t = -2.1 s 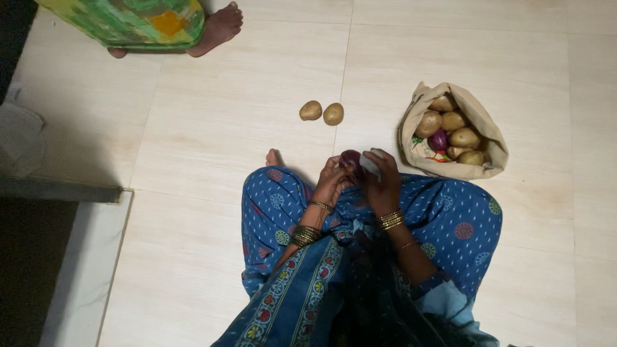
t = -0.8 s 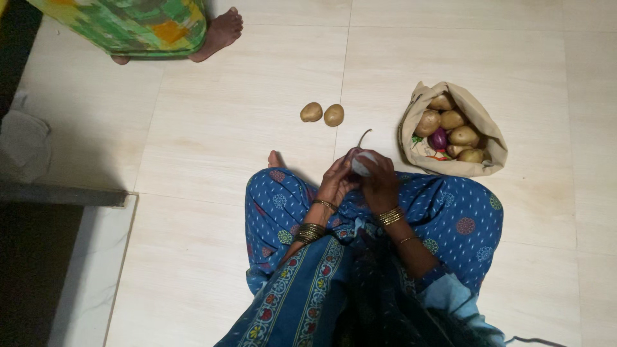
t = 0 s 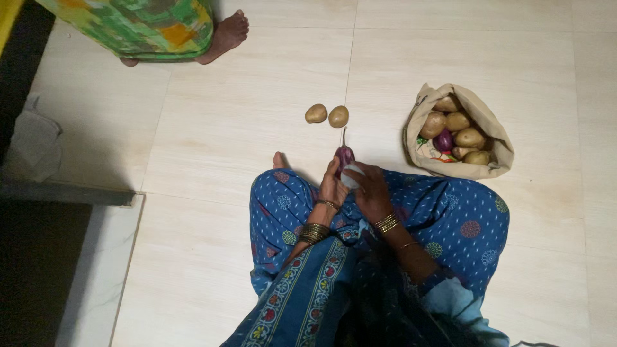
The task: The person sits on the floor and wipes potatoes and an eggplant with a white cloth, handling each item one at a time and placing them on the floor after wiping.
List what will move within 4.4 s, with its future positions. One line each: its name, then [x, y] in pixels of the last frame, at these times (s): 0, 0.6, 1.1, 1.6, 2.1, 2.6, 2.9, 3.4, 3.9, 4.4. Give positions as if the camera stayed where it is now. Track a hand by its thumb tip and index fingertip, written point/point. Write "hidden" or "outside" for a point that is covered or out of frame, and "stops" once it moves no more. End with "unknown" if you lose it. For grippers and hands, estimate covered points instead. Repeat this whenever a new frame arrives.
purple eggplant with long stem: [344, 159] [350, 163] [358, 168] [351, 163] [344, 162] [349, 164] [346, 163] [340, 162] stops
small white cloth: [351, 176] [359, 171] [373, 167] [358, 175] [348, 181] [357, 173] [352, 177] [355, 177] stops
left hand: [335, 158]/[344, 156] [342, 161]/[351, 158] [350, 165]/[359, 161] [345, 160]/[352, 157] [333, 159]/[342, 158] [340, 161]/[349, 158] [343, 162]/[349, 157] [331, 156]/[336, 153] [335, 158]/[336, 158] [339, 162]/[339, 158]
right hand: [356, 183]/[346, 169] [364, 179]/[356, 163] [376, 174]/[369, 155] [359, 181]/[355, 166] [354, 189]/[344, 174] [360, 181]/[353, 166] [358, 186]/[350, 170] [358, 177]/[356, 165] stops

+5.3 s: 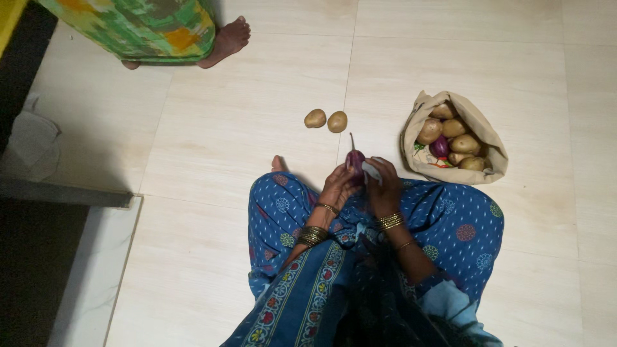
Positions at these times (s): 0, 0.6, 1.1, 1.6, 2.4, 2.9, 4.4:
purple eggplant with long stem: [355, 164] [348, 162] [343, 161] [351, 168] [348, 168] stops
small white cloth: [371, 171] [356, 176] [353, 179] [365, 174] [355, 180] [360, 176] [351, 182]
left hand: [350, 171]/[354, 165] [347, 166]/[352, 162] [337, 162]/[344, 158] [340, 164]/[351, 161] [338, 164]/[345, 162] [339, 164]/[345, 163] [334, 164]/[345, 161]
right hand: [370, 174]/[369, 160] [358, 182]/[354, 169] [357, 185]/[350, 170] [365, 177]/[361, 163] [358, 186]/[351, 172] [359, 181]/[355, 166] [357, 191]/[347, 176]

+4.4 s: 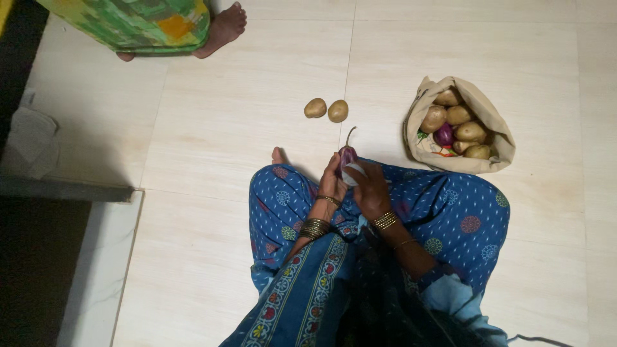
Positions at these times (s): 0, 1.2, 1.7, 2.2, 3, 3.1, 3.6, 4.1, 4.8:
purple eggplant with long stem: [347, 160] [346, 160] [356, 167] [347, 157] [355, 166] [357, 168] [353, 172] [348, 166] [353, 160]
small white cloth: [352, 173] [359, 166] [370, 162] [361, 167] [369, 166] [371, 164] [366, 168] [365, 169] [376, 162]
left hand: [335, 155]/[346, 151] [339, 152]/[345, 151] [350, 160]/[357, 155] [346, 152]/[351, 152] [352, 158]/[357, 154] [351, 160]/[357, 155] [351, 157]/[357, 154] [339, 154]/[348, 154] [343, 154]/[349, 154]
right hand: [359, 182]/[348, 167] [362, 172]/[355, 158] [371, 170]/[363, 153] [362, 172]/[355, 158] [372, 170]/[365, 155] [372, 167]/[366, 153] [368, 172]/[363, 156] [363, 169]/[363, 157] [372, 162]/[373, 150]

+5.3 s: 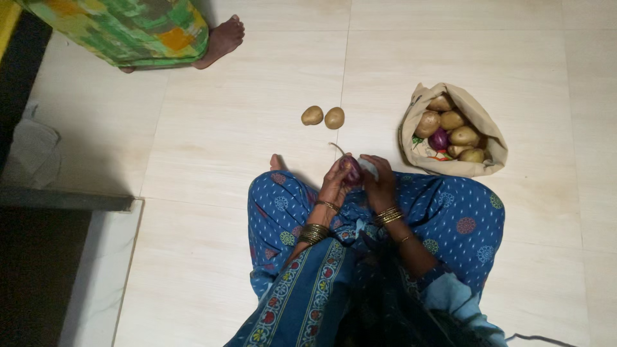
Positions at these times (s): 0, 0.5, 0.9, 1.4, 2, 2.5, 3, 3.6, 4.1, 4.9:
purple eggplant with long stem: [352, 169] [348, 173] [343, 164] [339, 164] [340, 165] [351, 170] [351, 170] [349, 165] [343, 164] [347, 174]
small white cloth: [368, 168] [361, 171] [350, 176] [348, 179] [351, 174] [364, 168] [363, 167] [356, 173] [351, 176] [364, 173]
left hand: [347, 167]/[350, 157] [339, 163]/[348, 161] [337, 161]/[343, 158] [329, 159]/[337, 156] [325, 157]/[345, 156] [342, 163]/[354, 162] [345, 163]/[355, 159] [342, 158]/[351, 156] [334, 158]/[344, 159] [341, 164]/[348, 161]
right hand: [364, 169]/[363, 158] [364, 175]/[357, 159] [353, 182]/[346, 168] [351, 187]/[343, 172] [352, 181]/[346, 167] [366, 174]/[360, 158] [363, 174]/[358, 160] [356, 180]/[352, 165] [355, 184]/[347, 169] [364, 174]/[359, 160]

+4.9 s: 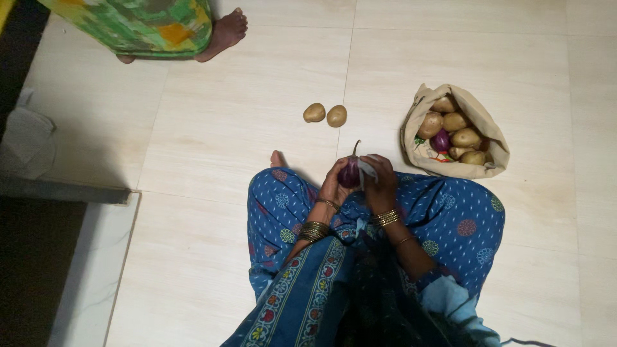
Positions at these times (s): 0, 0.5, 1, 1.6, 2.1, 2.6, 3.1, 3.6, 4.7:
purple eggplant with long stem: [350, 172] [351, 165] [350, 162] [371, 114] [384, 89] [379, 93] stops
small white cloth: [367, 171] [367, 169] [372, 166] [390, 120] [388, 108] [467, 115] [486, 113] [431, 123] [370, 153]
oval brown potato: [466, 138] [466, 138] [466, 138] [466, 138] [466, 138] [429, 145] [395, 151] [364, 157] [351, 165]
left hand: [343, 161]/[351, 158] [348, 162]/[350, 156] [349, 162]/[345, 158] [378, 114]/[366, 107] [394, 93]/[382, 81] [440, 109]/[442, 106] [468, 138]/[461, 127] [375, 157]/[364, 150] [343, 156]/[355, 156]
right hand: [367, 172]/[363, 158] [365, 169]/[364, 157] [372, 167]/[372, 153] [386, 118]/[389, 107] [385, 110]/[388, 99] [471, 111]/[477, 98] [490, 112]/[500, 98] [433, 121]/[440, 110] [366, 152]/[367, 141]

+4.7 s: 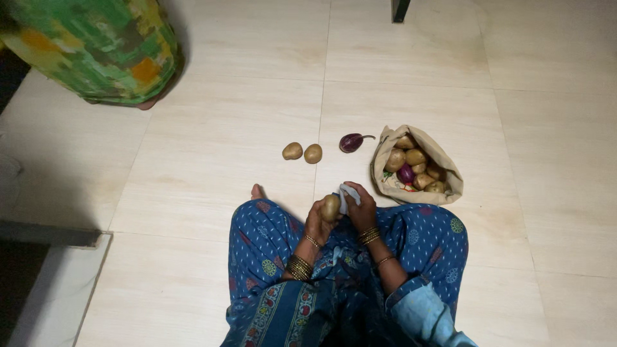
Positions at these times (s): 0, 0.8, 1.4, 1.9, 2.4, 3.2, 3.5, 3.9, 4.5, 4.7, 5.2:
small white cloth: [348, 196] [341, 196] [343, 192] [344, 191] [351, 186] [345, 196] [356, 187] [340, 194] [348, 190] [331, 199] [350, 195]
oval brown potato: [331, 207] [331, 210] [332, 207] [333, 208] [336, 202] [326, 192] [343, 196] [335, 204] [338, 206] [325, 193] [334, 203]
left hand: [322, 200]/[334, 199] [327, 198]/[336, 197] [328, 201]/[335, 194] [329, 202]/[334, 194] [341, 205]/[335, 198] [324, 194]/[322, 189] [336, 200]/[339, 192] [330, 201]/[332, 188] [332, 202]/[339, 196] [317, 193]/[324, 188] [326, 198]/[335, 194]
right hand: [345, 195]/[345, 184] [342, 200]/[338, 186] [342, 195]/[339, 184] [342, 194]/[343, 182] [347, 186]/[350, 177] [342, 196]/[341, 188] [350, 188]/[350, 178] [343, 199]/[338, 185] [344, 194]/[342, 181] [337, 208]/[327, 190] [346, 191]/[343, 183]

